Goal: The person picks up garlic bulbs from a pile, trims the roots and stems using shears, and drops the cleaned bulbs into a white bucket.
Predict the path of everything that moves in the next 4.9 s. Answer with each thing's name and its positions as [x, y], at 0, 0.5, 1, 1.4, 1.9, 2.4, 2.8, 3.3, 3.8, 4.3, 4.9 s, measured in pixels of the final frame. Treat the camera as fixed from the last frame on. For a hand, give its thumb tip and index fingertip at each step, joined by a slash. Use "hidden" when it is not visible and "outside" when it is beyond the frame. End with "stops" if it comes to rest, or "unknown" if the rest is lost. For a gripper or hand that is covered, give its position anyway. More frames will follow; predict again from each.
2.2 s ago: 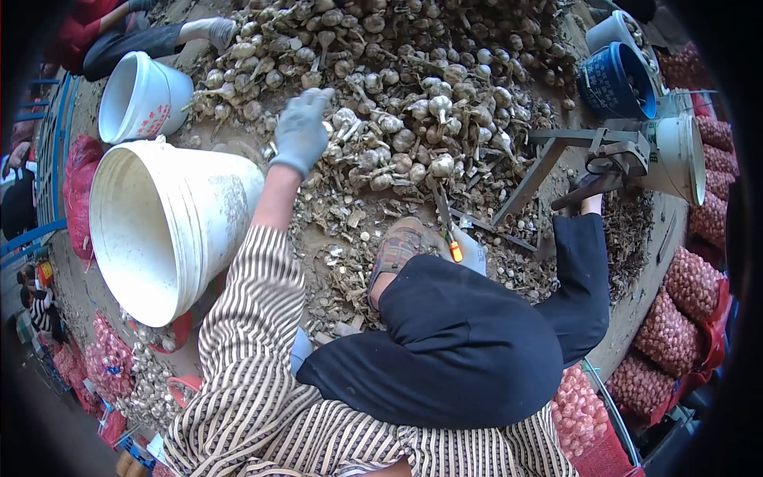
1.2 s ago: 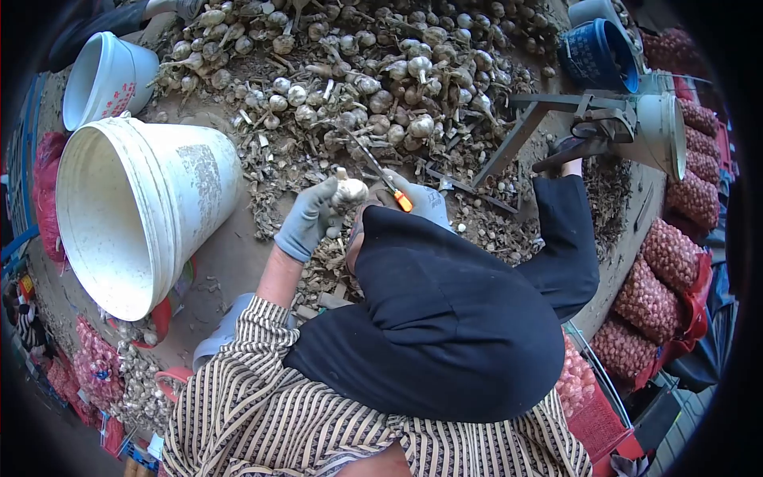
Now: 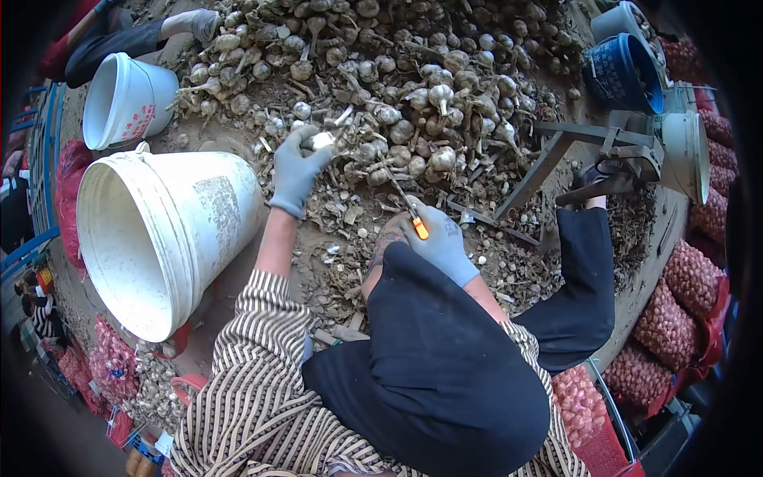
orange-handled shears: [410, 209] [412, 215] [404, 213] [387, 223] [384, 235] [380, 237] [388, 238] [527, 300] outside [672, 356] [530, 238]
garlic bulb: [322, 142] [300, 196] [314, 162] [324, 223] [322, 237] [321, 251] [313, 251] hidden hidden hidden hidden
garlic bulb: hidden [320, 143] [327, 154] [333, 212] [326, 225] [326, 228] [316, 227] [169, 235] [163, 474] hidden hidden
left hand: [329, 148]/[317, 133] [288, 184]/[308, 179] [337, 166]/[316, 152] [348, 226]/[330, 202] [328, 236]/[334, 206] [340, 237]/[316, 212] [329, 239]/[312, 209] [206, 226]/[150, 210] outside/[128, 437] [133, 281]/[97, 276] [271, 207]/[269, 186]
right hand: [402, 221]/[410, 198] [400, 229]/[403, 220] [397, 225]/[403, 198] [394, 243]/[390, 206] [382, 256]/[381, 216] [380, 259]/[378, 215] [395, 261]/[392, 224] [496, 318]/[516, 281] outside [634, 389]/[660, 342] [520, 252]/[515, 240]

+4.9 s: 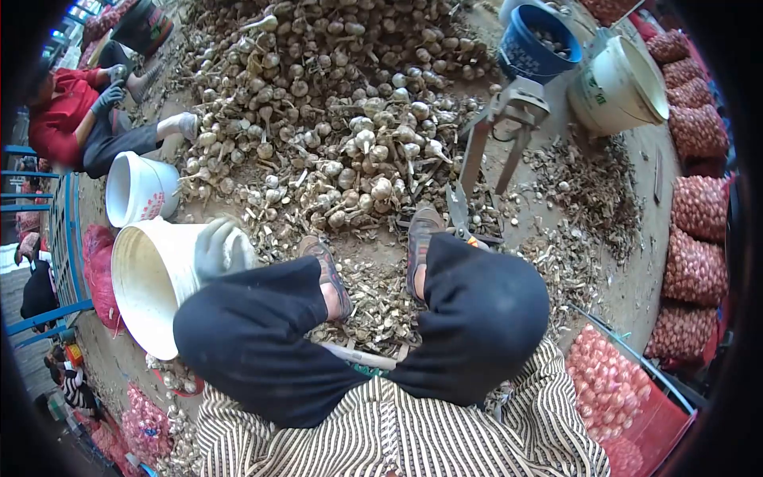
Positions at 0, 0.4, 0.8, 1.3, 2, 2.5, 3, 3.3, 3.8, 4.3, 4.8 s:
orange-handled shears: [461, 224] [418, 194] [375, 195] [403, 196] [376, 212] [350, 216] [371, 226] [375, 231] [374, 225] [384, 224] [377, 218]
garlic bulb: hidden hidden [340, 189] [349, 144] [329, 215] [309, 226] [336, 240] [340, 243] [328, 242] hidden hidden
garlic bulb: hidden hidden [345, 142] [339, 161] [331, 192] [309, 203] [333, 221] [336, 223] [327, 222] [160, 227] hidden
garlic bulb: hidden [273, 193] [273, 193] [273, 193] [273, 193] [273, 193] [273, 193] [273, 193] [273, 193] [273, 193] [288, 204]
left hand: [236, 236]/[230, 222] [360, 146]/[380, 136] [353, 192]/[344, 185] [344, 155]/[346, 141] [322, 195]/[332, 181] [306, 214]/[309, 197] [338, 221]/[341, 218] [343, 224]/[344, 219] [332, 224]/[336, 218] [162, 238]/[136, 227] [276, 202]/[258, 201]
right hand: [454, 239]/[449, 232] [409, 207]/[408, 198] [376, 203]/[373, 180] [394, 206]/[391, 193] [370, 222]/[371, 202] [347, 229]/[343, 210] [382, 236]/[367, 207] [390, 243]/[371, 218] [375, 236]/[371, 220] [388, 238]/[380, 216] [376, 232]/[371, 212]

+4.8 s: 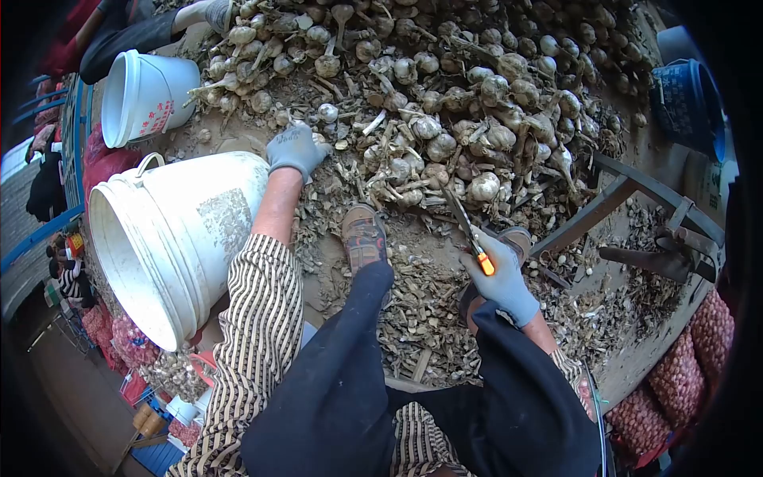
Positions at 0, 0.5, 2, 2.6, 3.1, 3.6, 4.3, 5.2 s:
orange-handled shears: [471, 238] [436, 242] [455, 224] [465, 223] [444, 230] [484, 221] [468, 224] [511, 227]
garlic bulb: [347, 166] [377, 210] [264, 259] hidden hidden hidden hidden hidden
garlic bulb: [327, 113] [327, 113] [327, 113] [358, 156] [395, 208] [395, 205] [395, 200] hidden
brownish garlic bulb: hidden hidden hidden hidden hidden [381, 100] [419, 187] hidden
left hand: [327, 147]/[302, 136] [370, 234]/[368, 169] [291, 241]/[262, 223] [337, 115]/[327, 97] [404, 220]/[386, 156] [385, 102]/[379, 109] [414, 198]/[414, 171] [427, 133]/[430, 121]
right hand: [464, 258]/[466, 225] [430, 262]/[430, 227] [443, 242]/[446, 211] [450, 244]/[453, 214] [446, 248]/[451, 209] [471, 233]/[467, 215] [461, 239]/[471, 201] [494, 238]/[497, 210]

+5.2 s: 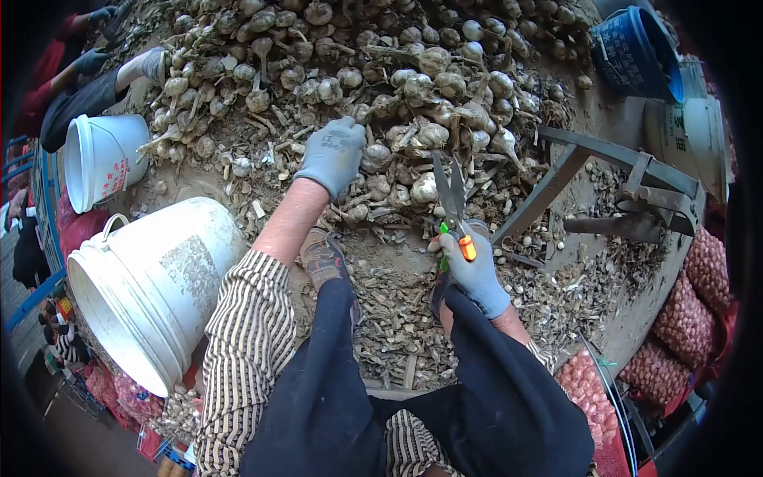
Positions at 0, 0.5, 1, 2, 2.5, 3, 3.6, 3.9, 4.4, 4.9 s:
orange-handled shears: [457, 223] [418, 237] [431, 229] [413, 241] [442, 236] [453, 236] [445, 237] [442, 236] [417, 250] [404, 259]
garlic bulb: [376, 156] [357, 200] [304, 173] hidden hidden hidden hidden hidden hidden hidden
garlic bulb: [377, 158] [377, 158] [377, 158] [358, 223] [76, 375] hidden hidden hidden hidden hidden
garlic bulb: hidden hidden hidden hidden hidden hidden [333, 166] [339, 155] [367, 243] [348, 237]
left hand: [358, 147]/[360, 135] [349, 219]/[346, 169] [286, 185]/[295, 146] [359, 237]/[364, 191] [79, 350]/[53, 364] [343, 175]/[340, 156] [312, 153]/[304, 141] [344, 163]/[327, 154] [361, 258]/[375, 228] [343, 254]/[358, 233]
right hand: [440, 238]/[439, 209] [408, 256]/[412, 224] [417, 244]/[414, 221] [403, 256]/[405, 222] [427, 250]/[423, 224] [437, 249]/[433, 223] [428, 255]/[431, 226] [423, 255]/[426, 227] [412, 262]/[413, 228] [398, 277]/[394, 243]

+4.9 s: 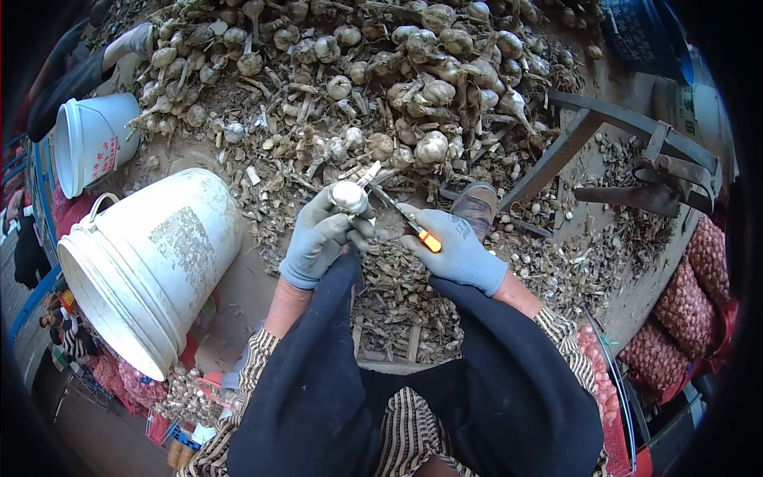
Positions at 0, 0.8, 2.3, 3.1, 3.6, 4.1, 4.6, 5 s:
orange-handled shears: [409, 222] [425, 204] [425, 195] [433, 190] [432, 196] [438, 200] [434, 210] [422, 212]
garlic bulb: hidden hidden [328, 194] [329, 230] [330, 252] hidden hidden hidden
garlic bulb: hidden hidden [349, 173] [354, 239] [364, 235] [160, 332] hidden hidden
left hand: [343, 216]/[359, 193] [305, 166]/[293, 143] [356, 197]/[340, 150] [343, 252]/[369, 226] [355, 265]/[366, 218] [178, 353]/[136, 309] [338, 162]/[317, 141] [307, 150]/[298, 137]
right hand: [403, 242]/[398, 204] [414, 226]/[413, 194] [408, 209]/[412, 180] [420, 207]/[418, 170] [410, 217]/[408, 194] [424, 218]/[418, 183] [428, 225]/[428, 190] [413, 236]/[415, 200]

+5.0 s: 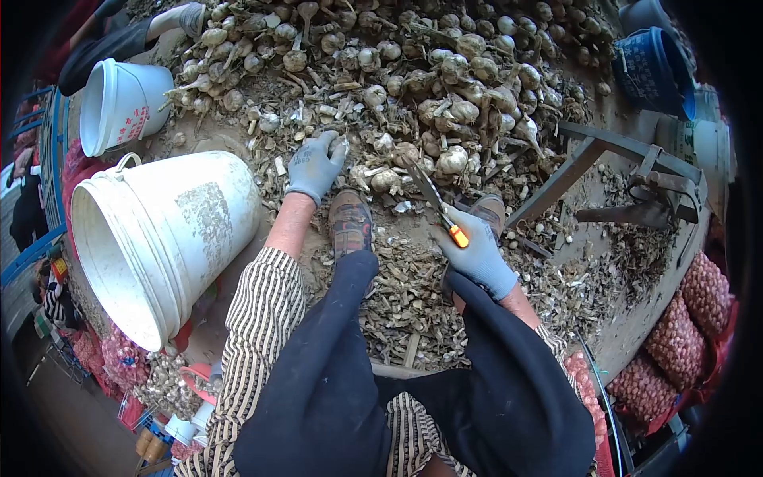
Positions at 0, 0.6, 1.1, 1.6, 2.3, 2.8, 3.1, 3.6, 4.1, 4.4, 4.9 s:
orange-handled shears: [442, 213] [421, 218] [446, 211] [435, 213] [451, 205] [478, 206] [479, 211] [459, 222] [432, 224] [460, 218] [463, 212]
garlic bulb: [339, 147] [360, 189] [318, 207] [333, 216] [357, 230] hidden hidden hidden hidden hidden hidden
garlic bulb: hidden hidden hidden [364, 172] [370, 200] [68, 276] hidden hidden hidden hidden hidden
garlic bulb: hidden hidden hidden hidden hidden [383, 192] [383, 192] [369, 174] [385, 201] [347, 166] [357, 176]
left hand: [339, 148]/[331, 135] [348, 197]/[341, 143] [316, 179]/[331, 169] [364, 183]/[355, 173] [349, 187]/[372, 181] [65, 278]/[61, 260] [184, 239]/[161, 220] [365, 189]/[367, 158] [403, 211]/[367, 150] [366, 167]/[369, 155] [367, 143]/[379, 136]
right hand: [432, 233]/[436, 203] [417, 236]/[415, 204] [434, 223]/[432, 204] [436, 227]/[439, 191] [433, 216]/[435, 206] [460, 218]/[458, 200] [462, 222]/[463, 202] [448, 237]/[451, 212] [428, 239]/[430, 209] [451, 226]/[448, 213] [449, 224]/[457, 195]

